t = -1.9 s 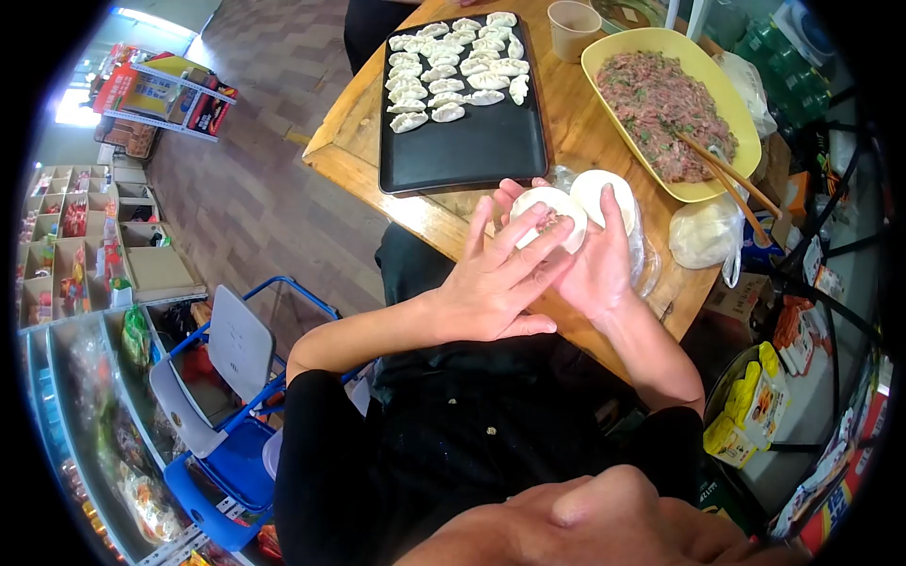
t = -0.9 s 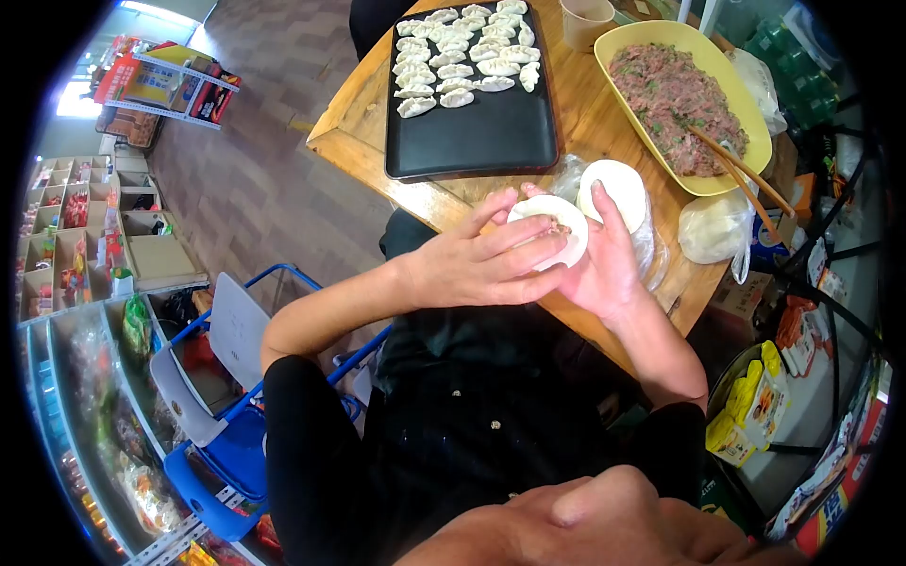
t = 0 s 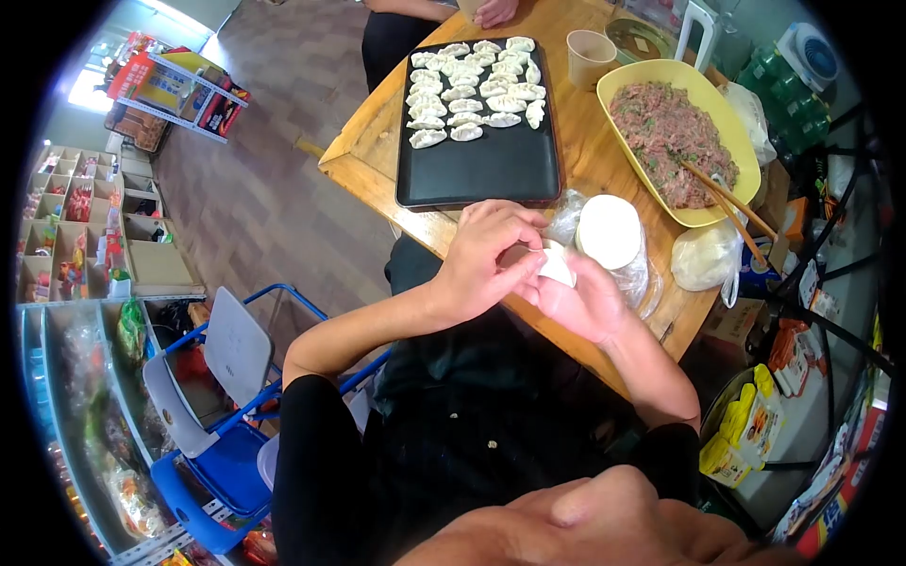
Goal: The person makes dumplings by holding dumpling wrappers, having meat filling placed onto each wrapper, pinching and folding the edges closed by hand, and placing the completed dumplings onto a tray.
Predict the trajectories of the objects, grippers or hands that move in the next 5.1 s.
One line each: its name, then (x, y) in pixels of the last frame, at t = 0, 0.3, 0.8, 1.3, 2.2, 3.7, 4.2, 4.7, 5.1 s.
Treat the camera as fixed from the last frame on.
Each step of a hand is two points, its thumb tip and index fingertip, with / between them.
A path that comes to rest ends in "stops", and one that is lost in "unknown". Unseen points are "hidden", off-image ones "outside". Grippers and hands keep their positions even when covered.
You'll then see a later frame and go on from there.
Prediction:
meat-filled dumpling: (552, 263) (545, 263) (540, 269) (536, 269) (547, 257) (516, 269) (515, 242) (517, 253) (511, 248)
left hand: (535, 262)/(533, 251) (535, 256)/(533, 249) (531, 266)/(525, 255) (531, 266)/(526, 255) (520, 277)/(517, 235) (528, 289)/(526, 245) (503, 252)/(510, 227) (514, 256)/(522, 235) (528, 254)/(530, 248)
right hand: (565, 248)/(523, 233) (541, 283)/(513, 233) (536, 296)/(516, 225) (529, 285)/(519, 229) (566, 269)/(556, 237) (531, 276)/(524, 255) (556, 259)/(566, 210) (548, 259)/(560, 215) (540, 263)/(550, 225)

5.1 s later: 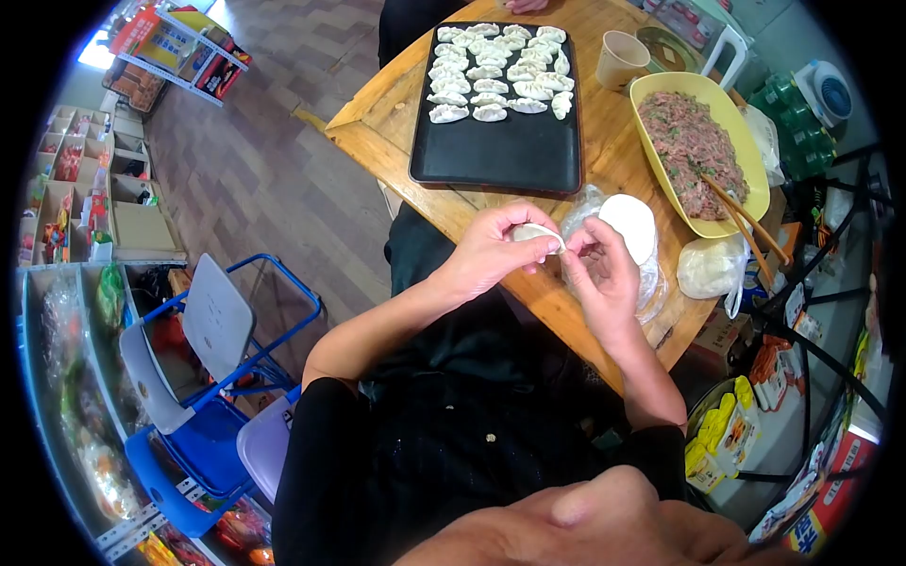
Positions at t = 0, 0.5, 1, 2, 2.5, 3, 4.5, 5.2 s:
meat-filled dumpling: (537, 236) (535, 242) (535, 249) (530, 256) (532, 255) (540, 249) (540, 255) (541, 258)
left hand: (554, 244)/(555, 239) (552, 252)/(549, 244) (549, 256)/(547, 250) (541, 262)/(543, 253) (539, 257)/(544, 243) (544, 255)/(547, 245) (542, 259)/(542, 244) (537, 266)/(543, 252)

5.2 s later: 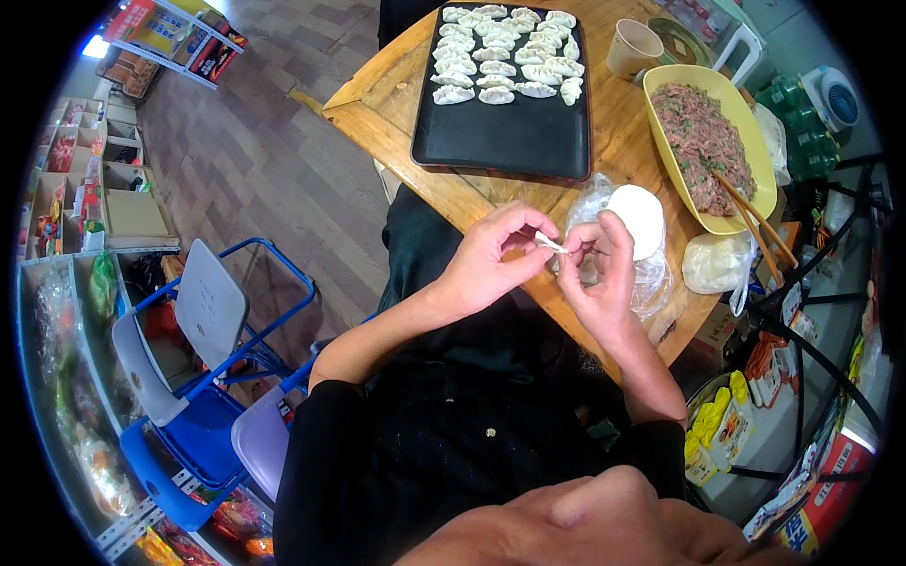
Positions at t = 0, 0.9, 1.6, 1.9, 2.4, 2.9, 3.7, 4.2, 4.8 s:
meat-filled dumpling: (551, 248) (545, 256) (553, 245) (553, 245) (554, 244) (534, 206) (531, 103) stops
left hand: (547, 256)/(552, 241) (537, 247)/(543, 235) (540, 243)/(539, 234) (543, 248)/(551, 218) (541, 237)/(547, 220) (550, 228)/(553, 192) (535, 108)/(542, 98) (540, 107)/(551, 99) (608, 193)/(619, 182)
right hand: (560, 257)/(596, 211) (555, 259)/(589, 214) (561, 252)/(594, 207) (563, 250)/(586, 218) (560, 250)/(579, 222) (576, 247)/(591, 208) (569, 271)/(570, 247) (564, 288)/(562, 267) (532, 334)/(529, 325)

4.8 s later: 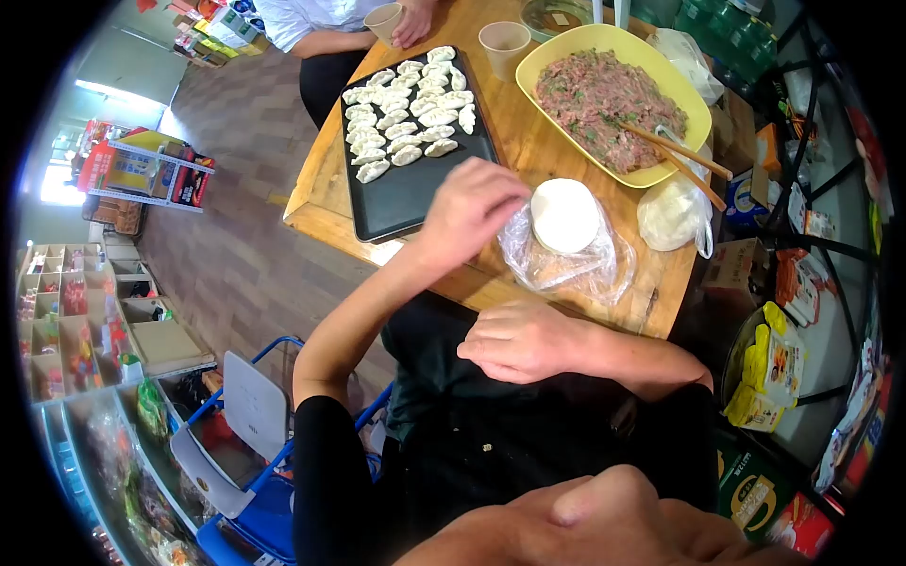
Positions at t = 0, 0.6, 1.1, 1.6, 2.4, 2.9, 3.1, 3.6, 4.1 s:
round white dumpling wrapper: (563, 214) (568, 213) (567, 213) (499, 208) (436, 356) (451, 392) (464, 402) (465, 220) (532, 192)
left hand: (513, 203)/(517, 189) (554, 244)/(569, 221) (557, 228)/(559, 222) (455, 185)/(469, 183) (376, 352)/(440, 293) (424, 413)/(457, 388) (434, 429)/(476, 408) (423, 236)/(483, 200) (511, 178)/(543, 166)
right hand: (480, 357)/(470, 350) (481, 358)/(470, 350) (480, 352)/(470, 343) (485, 283)/(472, 274) (415, 364)/(409, 354) (425, 411)/(429, 398) (510, 445)/(510, 432) (677, 230)/(689, 202) (655, 134)/(653, 124)

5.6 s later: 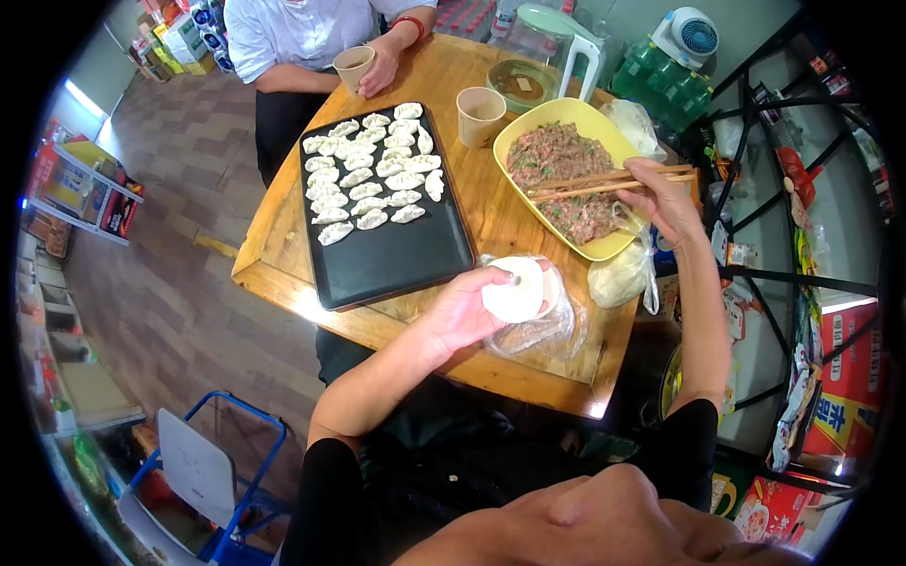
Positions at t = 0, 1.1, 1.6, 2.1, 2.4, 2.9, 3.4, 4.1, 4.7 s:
round white dumpling wrapper: (514, 289) (505, 293) (512, 351) (495, 378) (491, 378) (483, 378) (484, 379) (487, 384) (487, 387)
pair of wooden chopsticks: (613, 181) (648, 217) (644, 210) (647, 227) (644, 235) (635, 241) (635, 236) (623, 204) (621, 211)
left hand: (510, 277)/(542, 266) (488, 272)/(528, 268) (497, 342)/(533, 323) (474, 382)/(514, 350) unknown
right hand: (640, 164)/(628, 162) (675, 202)/(664, 200) (666, 199)/(653, 196) (653, 223)/(645, 215) (648, 231)/(640, 223) (641, 238)/(633, 231) (643, 233)/(633, 225) (631, 199)/(620, 191) (636, 206)/(623, 200)

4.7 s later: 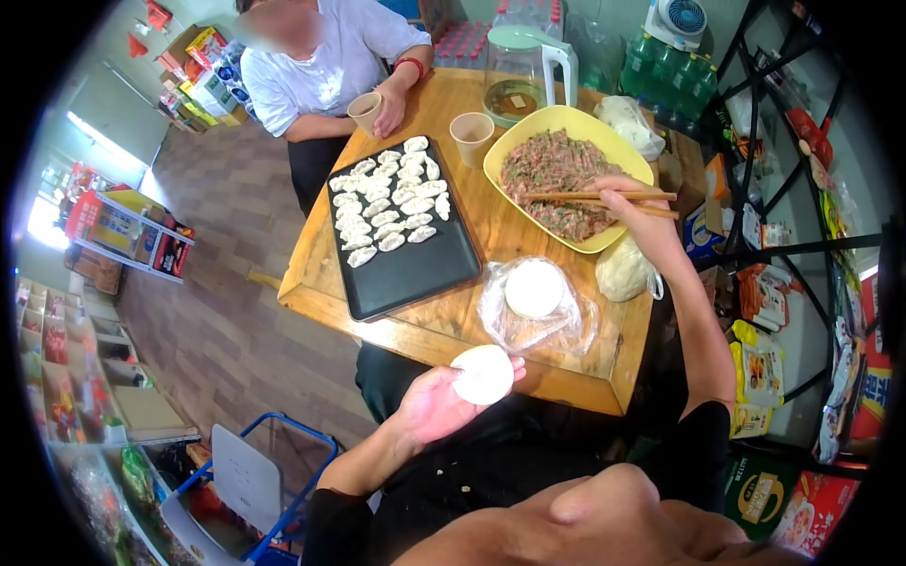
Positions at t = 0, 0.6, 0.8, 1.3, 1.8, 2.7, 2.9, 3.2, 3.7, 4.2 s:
round white dumpling wrapper: (483, 375) (491, 377) (497, 377) (512, 377) (508, 384) (530, 387) (529, 386) (524, 379) (527, 279) (513, 268)
pair of wooden chopsticks: (599, 200) (608, 197) (581, 173) (627, 197) (607, 211) (606, 202) (601, 200) (615, 190) (651, 189) (661, 179)
right hand: (610, 191)/(599, 189) (605, 185)/(596, 182) (584, 165)/(576, 162) (632, 186)/(619, 181) (615, 204)/(604, 201) (603, 192)/(594, 185) (598, 190)/(589, 184) (625, 178)/(612, 172) (666, 178)/(655, 173) (683, 172)/(670, 164)

